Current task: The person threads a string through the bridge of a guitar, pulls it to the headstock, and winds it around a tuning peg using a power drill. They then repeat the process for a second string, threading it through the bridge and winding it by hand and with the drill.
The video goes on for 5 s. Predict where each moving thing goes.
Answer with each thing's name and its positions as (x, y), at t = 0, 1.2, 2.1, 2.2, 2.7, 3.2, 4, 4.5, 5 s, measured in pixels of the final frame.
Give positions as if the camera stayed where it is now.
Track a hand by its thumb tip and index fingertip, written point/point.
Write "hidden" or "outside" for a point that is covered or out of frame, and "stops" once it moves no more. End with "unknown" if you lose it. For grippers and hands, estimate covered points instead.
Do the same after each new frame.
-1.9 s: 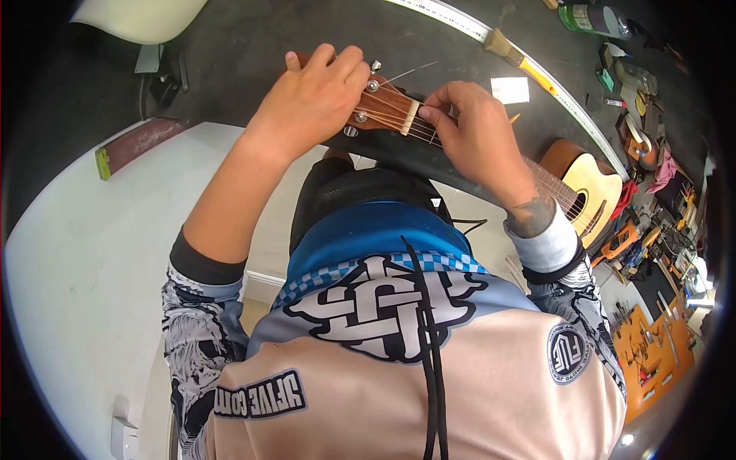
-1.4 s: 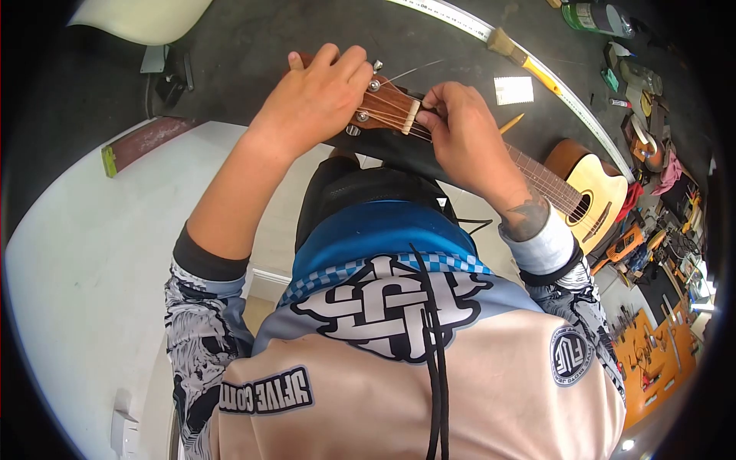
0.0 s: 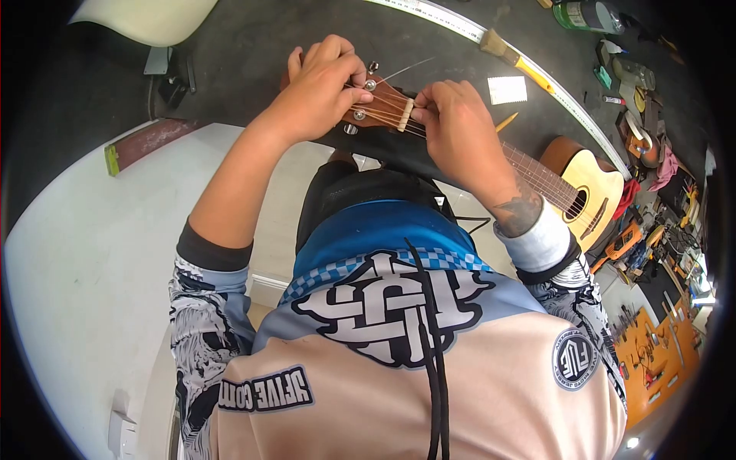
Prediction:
chrome guitar tuning peg: hidden (347, 61) (347, 61) (329, 69) (333, 64) (335, 61) (340, 59) (346, 64) (346, 64)
left hand: (364, 93)/(351, 83) (331, 90)/(311, 57) (315, 92)/(301, 71) (313, 96)/(299, 74) (316, 95)/(309, 84) (321, 92)/(316, 83) (325, 91)/(323, 80) (384, 127)/(388, 79) (401, 159)/(427, 114)
right hand: (424, 111)/(426, 106) (354, 48)/(352, 47) (321, 64)/(339, 65) (328, 67)/(346, 67) (334, 67)/(329, 63) (335, 66)/(332, 60) (348, 63)/(348, 57) (438, 55)/(431, 30) (568, 226)/(587, 216)

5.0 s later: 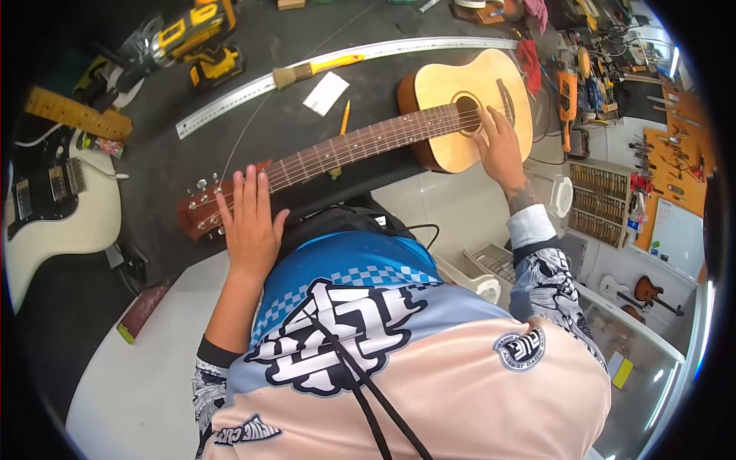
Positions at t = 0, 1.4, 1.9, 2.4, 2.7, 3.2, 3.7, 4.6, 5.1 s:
thin steel guitar string: (276, 84) (276, 84) (248, 146) (267, 128) (290, 103) (349, 122) (347, 122) (424, 111) (472, 128)
left hand: (283, 211)/(261, 172) (186, 206)/(181, 189) (208, 202)/(208, 186) (207, 205)/(202, 190) (215, 201)/(213, 187) (214, 199)/(214, 186) (213, 203)/(213, 189) (213, 202)/(214, 188) (221, 190)/(220, 169)
right hand: (475, 134)/(480, 109) (417, 105)/(405, 88) (259, 131)/(243, 128) (271, 118)/(268, 112) (309, 95)/(302, 90) (405, 105)/(387, 96) (412, 108)/(405, 100) (538, 89)/(535, 83) (542, 146)/(541, 140)

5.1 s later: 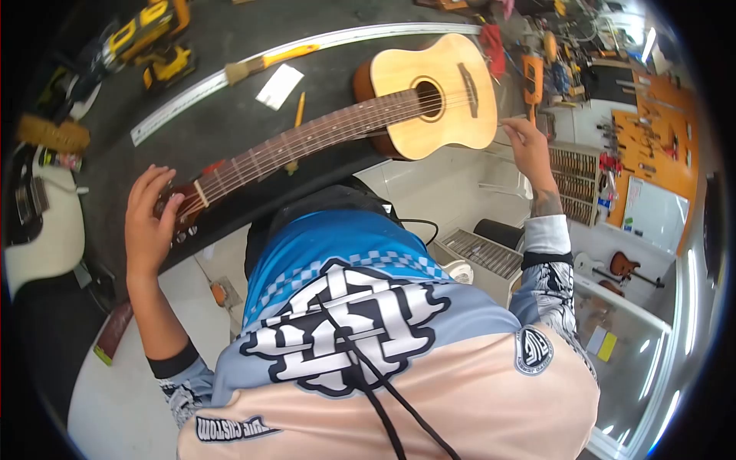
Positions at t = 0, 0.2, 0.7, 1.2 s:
thin steel guitar string: (431, 113) (450, 99) (479, 74) (483, 74)
left hand: (174, 196)/(171, 173) (243, 165)/(243, 136) (476, 90)/(474, 79) (475, 78)/(473, 77)
right hand: (506, 127)/(505, 122) (514, 122)/(513, 116) (488, 87)/(485, 76) (485, 79)/(486, 72)

